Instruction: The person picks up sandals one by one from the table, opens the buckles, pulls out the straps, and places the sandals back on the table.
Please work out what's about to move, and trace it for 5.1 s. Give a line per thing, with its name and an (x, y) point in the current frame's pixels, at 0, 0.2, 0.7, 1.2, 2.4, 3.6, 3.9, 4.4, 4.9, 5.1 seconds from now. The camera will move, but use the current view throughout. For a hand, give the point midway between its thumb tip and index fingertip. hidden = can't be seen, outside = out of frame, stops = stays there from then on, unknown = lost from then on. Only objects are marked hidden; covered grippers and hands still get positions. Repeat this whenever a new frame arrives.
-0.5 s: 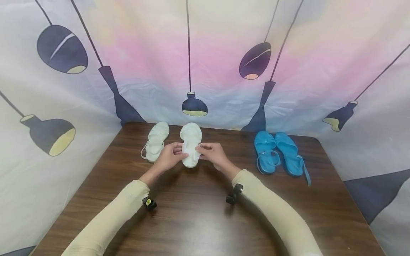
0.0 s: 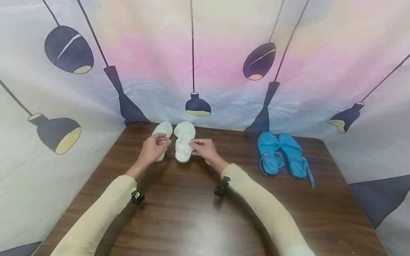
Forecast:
white sandal: (161, 140) (161, 140) (160, 142) (161, 141) (159, 137) (199, 147) (211, 149) (226, 162) (229, 174) (230, 177)
left hand: (163, 137) (153, 135) (146, 139) (148, 140) (143, 136) (184, 150) (198, 154) (214, 167) (218, 178) (219, 180)
right hand: (184, 143) (183, 142) (180, 143) (180, 142) (182, 138) (199, 153) (212, 156) (227, 169) (230, 179) (231, 180)

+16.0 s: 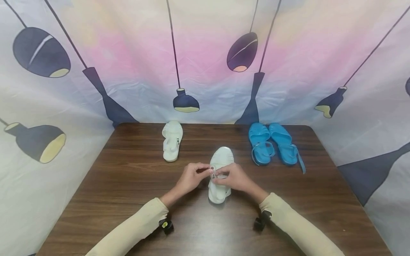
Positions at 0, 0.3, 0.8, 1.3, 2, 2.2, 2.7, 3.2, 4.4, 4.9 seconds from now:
left hand: (208, 170) (208, 168) (196, 172) (193, 182) (210, 176) (211, 179) stops
right hand: (207, 180) (207, 180) (207, 179) (209, 177) (213, 175) (213, 177) stops

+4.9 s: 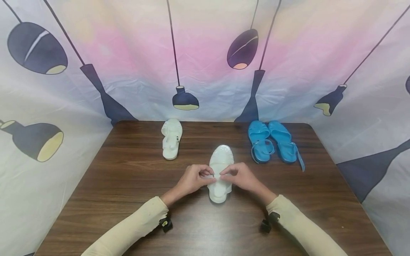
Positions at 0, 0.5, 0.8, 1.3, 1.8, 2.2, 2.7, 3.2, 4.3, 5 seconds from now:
right hand: (215, 177) (222, 174) (221, 171) (211, 174) (215, 178) (216, 176) (216, 178) (218, 176) (219, 174) (213, 177)

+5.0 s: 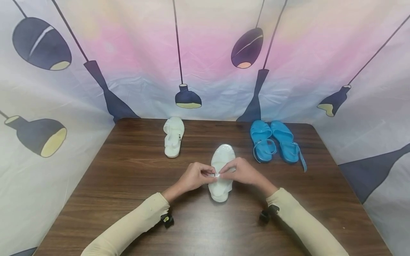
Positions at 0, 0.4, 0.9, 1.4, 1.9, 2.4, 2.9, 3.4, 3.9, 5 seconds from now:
white sandal: (222, 173) (222, 173) (222, 173) (221, 173) (222, 173) (221, 173) (222, 173) (223, 173) (222, 173) (216, 167)
left hand: (211, 178) (211, 177) (211, 177) (210, 177) (210, 176) (210, 176) (209, 174) (209, 177) (210, 180) (204, 172)
right hand: (215, 176) (216, 177) (221, 175) (225, 168) (219, 158) (217, 155) (229, 160) (229, 178) (225, 183) (217, 173)

